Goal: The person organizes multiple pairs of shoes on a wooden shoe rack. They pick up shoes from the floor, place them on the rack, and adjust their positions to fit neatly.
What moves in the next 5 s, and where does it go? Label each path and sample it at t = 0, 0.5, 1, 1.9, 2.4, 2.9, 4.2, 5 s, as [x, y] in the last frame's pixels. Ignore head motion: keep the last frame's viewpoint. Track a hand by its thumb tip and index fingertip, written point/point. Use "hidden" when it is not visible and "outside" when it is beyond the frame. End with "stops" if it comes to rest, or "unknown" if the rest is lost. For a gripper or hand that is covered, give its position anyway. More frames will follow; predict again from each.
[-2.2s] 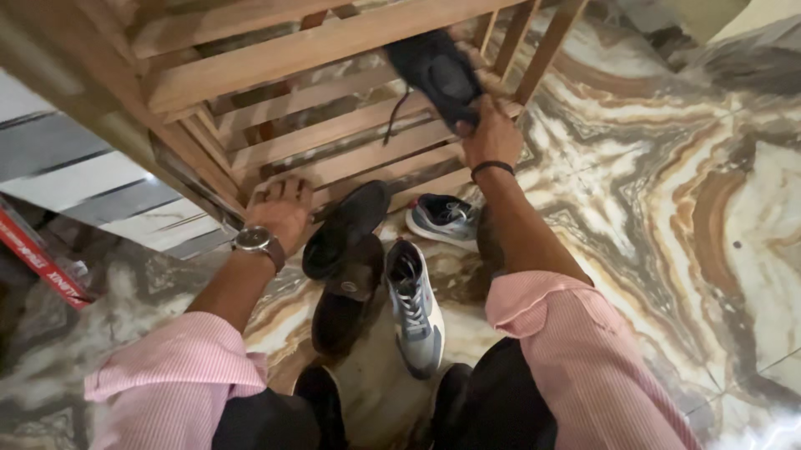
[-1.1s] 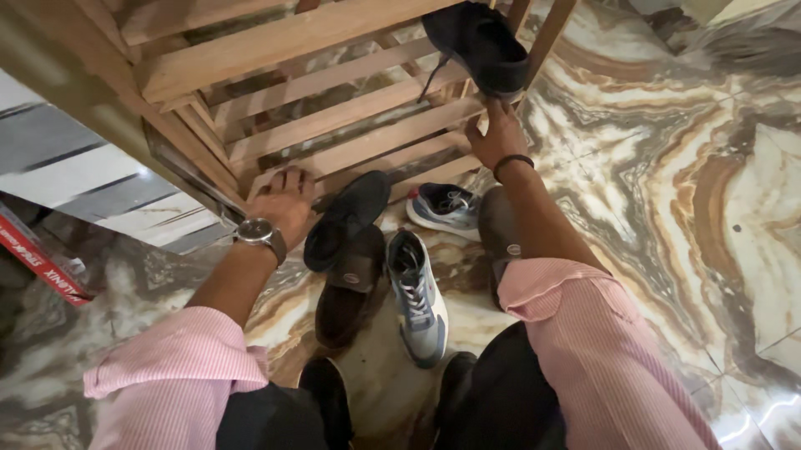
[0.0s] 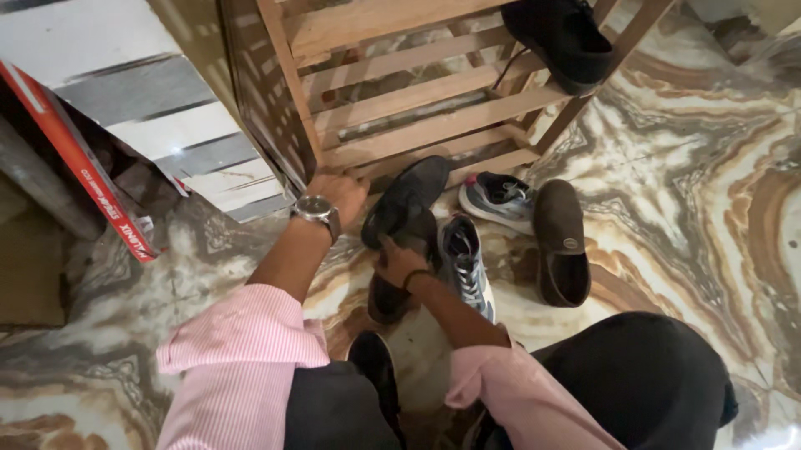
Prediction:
black lace-up shoe: [405, 200] [439, 196] [511, 190] [509, 64] [514, 69] stops
brown loafer: [398, 278] [398, 278] [398, 278] [398, 278] [418, 269] [419, 197] [353, 109] [340, 95]
brown loafer: [561, 241] [561, 241] [561, 241] [561, 241] [561, 241] [561, 241] [559, 246] [410, 174]
left hand: [356, 193]/[357, 186] [353, 186]/[359, 163] [354, 190]/[358, 170] [362, 192]/[357, 190] [356, 188]/[359, 168] [329, 196]/[324, 201] [357, 159]/[337, 135] [337, 176]/[325, 124]
right hand: [376, 264]/[386, 236] [437, 234]/[449, 215] [534, 231]/[543, 210] [535, 113]/[567, 99] [401, 338]/[405, 333] [426, 290]/[419, 276] [542, 293]/[564, 295] [458, 248]/[463, 246]

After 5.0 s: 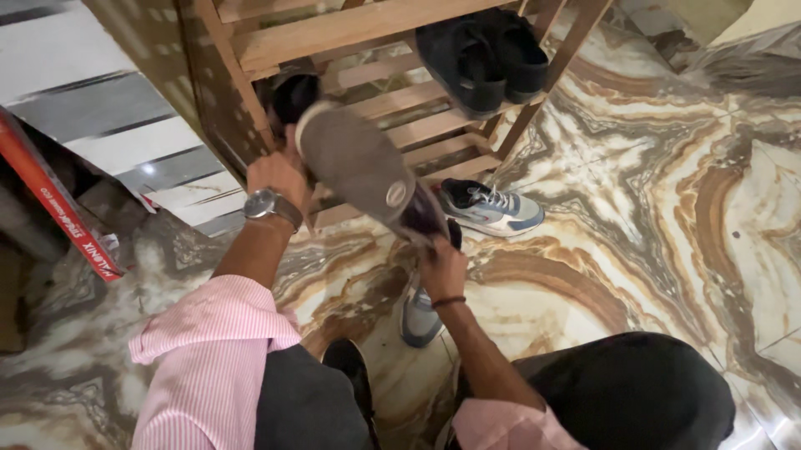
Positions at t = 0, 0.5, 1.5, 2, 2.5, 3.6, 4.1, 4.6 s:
brown loafer: [293, 98] [297, 114] stops
brown loafer: [369, 172] [367, 100] stops
blue, grey and white sneaker: [423, 306] [423, 306] [425, 300] [436, 289] [387, 269] [346, 198] [333, 192] [333, 192]
left hand: [298, 179]/[284, 128] [298, 164]/[294, 132] [319, 207]/[309, 182] [321, 216]/[306, 200] [315, 215]/[302, 205] [302, 196]/[297, 176] [302, 207]/[296, 182] [323, 223]/[313, 209]
right hand: [423, 244]/[428, 242] [370, 150]/[385, 138] [415, 280]/[413, 274] [383, 316]/[389, 303] [390, 325]/[396, 313] [364, 217]/[364, 204] [362, 209]/[380, 184] [426, 268]/[450, 247]

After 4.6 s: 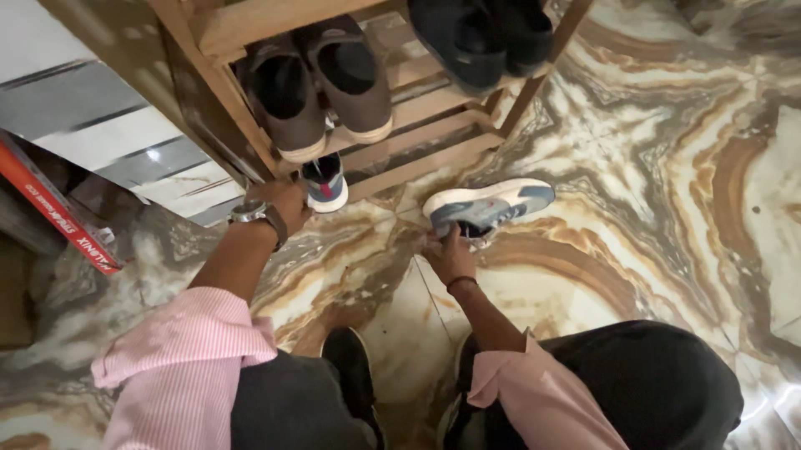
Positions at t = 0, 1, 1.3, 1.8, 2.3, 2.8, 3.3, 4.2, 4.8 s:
brown loafer: [349, 77] [349, 77] [349, 77] [349, 77] [349, 77] [349, 77] [349, 77] [391, 101] [506, 170]
blue, grey and white sneaker: [488, 207] [474, 218] [438, 215] [386, 173] [366, 166] [369, 155] stops
left hand: [309, 212]/[299, 197] [302, 212]/[291, 197] [307, 213]/[297, 195] [307, 216]/[301, 193] [296, 214]/[291, 195] [315, 215]/[317, 195] [359, 204]/[350, 189] [346, 207]/[336, 191] [337, 210]/[330, 197]
right hand: [423, 253]/[448, 231] [432, 236]/[446, 244] [425, 264]/[441, 256] [390, 215]/[403, 210] [377, 181]/[376, 156] [474, 145]/[479, 132] [447, 147]/[451, 132] [461, 156]/[469, 134] [549, 188]/[557, 172]

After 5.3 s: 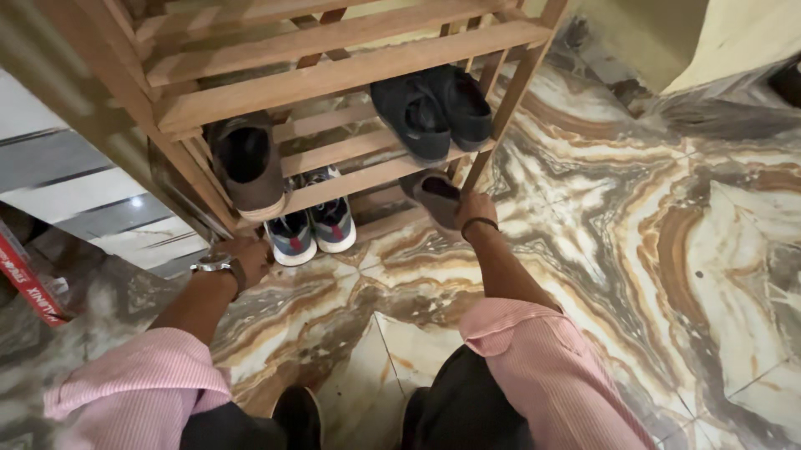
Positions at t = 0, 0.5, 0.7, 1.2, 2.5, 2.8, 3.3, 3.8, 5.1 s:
brown loafer: [248, 165] [248, 165] [248, 165] [238, 159] [423, 227] [403, 192] [390, 210] [392, 203] [403, 197]
brown loafer: [437, 198] [435, 188] [436, 195] [422, 182] [422, 182] [422, 182] [433, 187] [440, 191] [440, 191]
left hand: [267, 266]/[263, 258] [278, 253]/[270, 243] [276, 239]/[265, 237] [278, 263]/[265, 243] [276, 245]/[272, 231] [296, 232]/[293, 209] [279, 220]/[288, 209] [279, 215]/[289, 205] [284, 214]/[294, 204]
right hand: [459, 203]/[464, 198] [447, 212]/[454, 211] [442, 222]/[445, 217] [253, 224]/[233, 159] [470, 251]/[478, 237] [413, 212]/[422, 200] [431, 195]/[437, 197] [398, 227]/[408, 229] [491, 143]/[500, 154]

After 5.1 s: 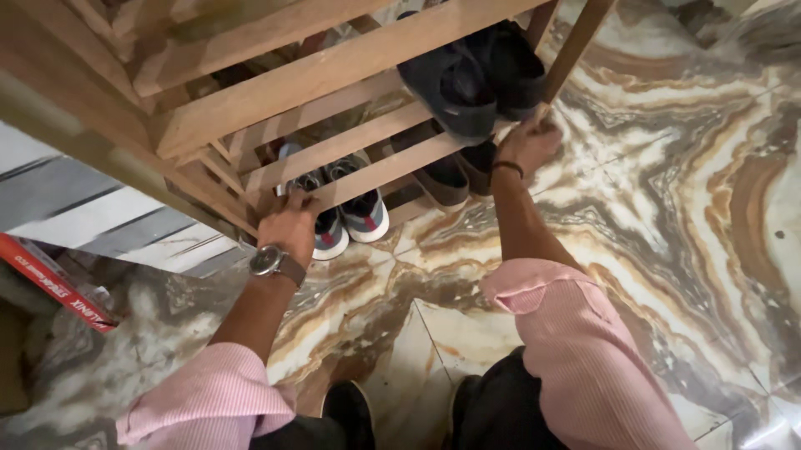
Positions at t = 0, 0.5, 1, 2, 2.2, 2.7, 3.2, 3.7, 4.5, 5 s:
black lace-up shoe: [511, 69] [511, 69] [511, 69] [460, 85] [413, 95] [320, 150] stops
black lace-up shoe: [451, 90] [437, 96] [262, 158] [270, 164] [271, 165] [262, 167] stops
blue, grey and white sneaker: [360, 202] [360, 202] [360, 202] [360, 202] [360, 202] [360, 202] [356, 223] [384, 243] [446, 123] [435, 105]
left hand: [307, 216]/[317, 204] [286, 232]/[290, 212] [272, 232]/[259, 185] [309, 222]/[286, 195] [307, 220]/[284, 195] [299, 218]/[277, 195] [297, 218]/[278, 193] [295, 216]/[278, 192] [295, 222]/[275, 198] [298, 220]/[278, 190]
right hand: [535, 112]/[545, 123] [444, 151]/[466, 128] [286, 198]/[288, 183] [465, 132]/[485, 110] [410, 145]/[427, 124] [355, 181]/[374, 154] [371, 230]/[371, 202] [404, 267]/[417, 254] [420, 193]/[440, 192] [462, 139]/[502, 98]

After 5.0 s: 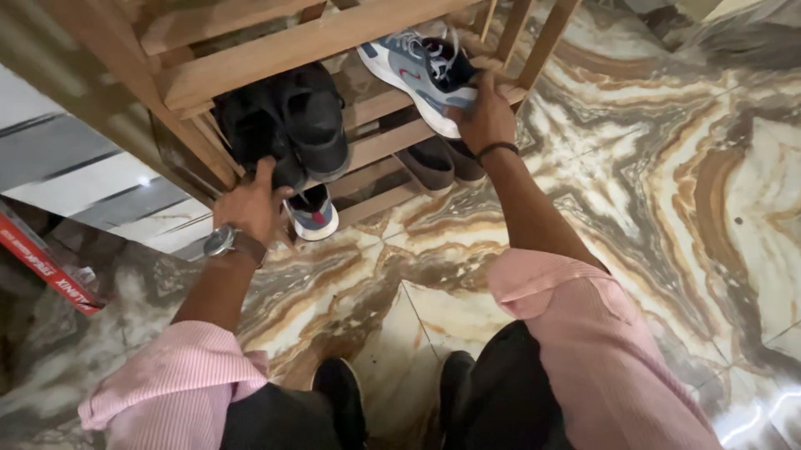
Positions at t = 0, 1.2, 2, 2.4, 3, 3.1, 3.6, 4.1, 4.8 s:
blue, grey and white sneaker: [312, 211] [312, 211] [312, 211] [312, 211] [322, 215] [325, 223] [358, 262] [398, 155] [431, 79]
blue, grey and white sneaker: [422, 77] [474, 55] stops
left hand: [290, 189]/[271, 161] [282, 191]/[266, 164] [282, 194]/[263, 165] [283, 189]/[268, 164] [273, 192]/[271, 160] [274, 193]/[268, 161] [275, 187]/[266, 155] [268, 193]/[261, 146] [282, 198]/[266, 149]
right hand: [447, 113]/[485, 73] [487, 100]/[504, 64] [495, 90]/[528, 51] [404, 148]/[421, 148] [315, 249]/[308, 209] [323, 251]/[320, 228] [380, 325]/[390, 307] [402, 239]/[418, 228] [452, 112]/[469, 88]

